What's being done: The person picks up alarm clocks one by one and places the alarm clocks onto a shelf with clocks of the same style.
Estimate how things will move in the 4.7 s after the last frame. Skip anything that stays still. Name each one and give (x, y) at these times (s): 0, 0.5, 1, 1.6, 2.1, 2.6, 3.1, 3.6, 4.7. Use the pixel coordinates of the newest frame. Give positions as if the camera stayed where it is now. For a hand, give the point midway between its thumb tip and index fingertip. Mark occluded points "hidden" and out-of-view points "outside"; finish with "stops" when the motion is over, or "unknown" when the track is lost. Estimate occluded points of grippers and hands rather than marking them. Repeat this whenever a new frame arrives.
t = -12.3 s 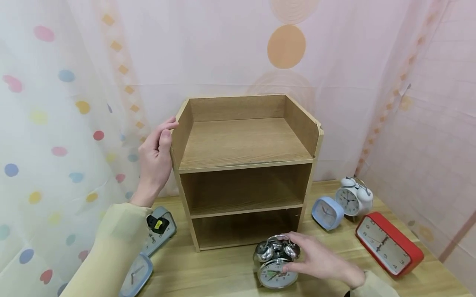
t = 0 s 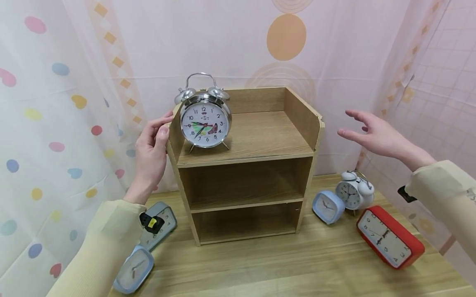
right hand: (330, 121) (337, 145) (340, 159) (347, 171) (349, 175) (346, 176) (343, 184) (343, 187) (344, 190)

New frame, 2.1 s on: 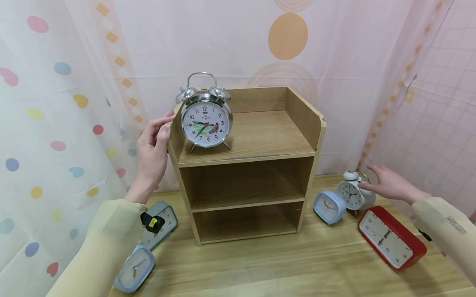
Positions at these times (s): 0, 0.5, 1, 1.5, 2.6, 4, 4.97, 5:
white twin-bell alarm clock: (356, 192) (356, 192) (356, 192) (356, 192) (356, 193) (357, 185) (356, 176) (356, 176)
right hand: (351, 175) (347, 177) (344, 184) (344, 187) (345, 190) (346, 178) (346, 170) (346, 169)

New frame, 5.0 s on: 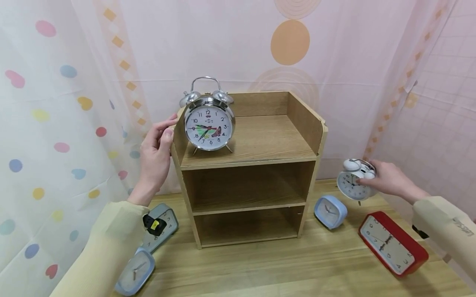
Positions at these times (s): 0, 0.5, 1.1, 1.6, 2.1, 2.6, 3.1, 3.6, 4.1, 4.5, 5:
white twin-bell alarm clock: (357, 181) (356, 180) (352, 183) (349, 189) (349, 194) (350, 198) (348, 200) (346, 202) (341, 200) (333, 192) (326, 177)
right hand: (348, 174) (347, 173) (341, 176) (339, 181) (340, 185) (339, 186) (338, 190) (336, 191) (330, 188) (325, 181) (318, 167)

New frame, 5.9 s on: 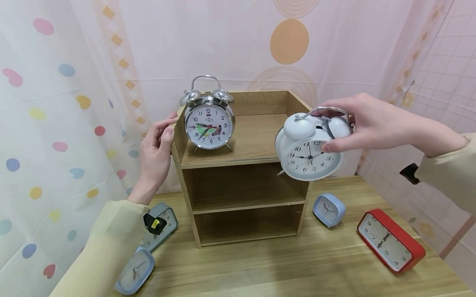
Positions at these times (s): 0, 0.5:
white twin-bell alarm clock: (310, 149) (304, 130)
right hand: (304, 135) (297, 117)

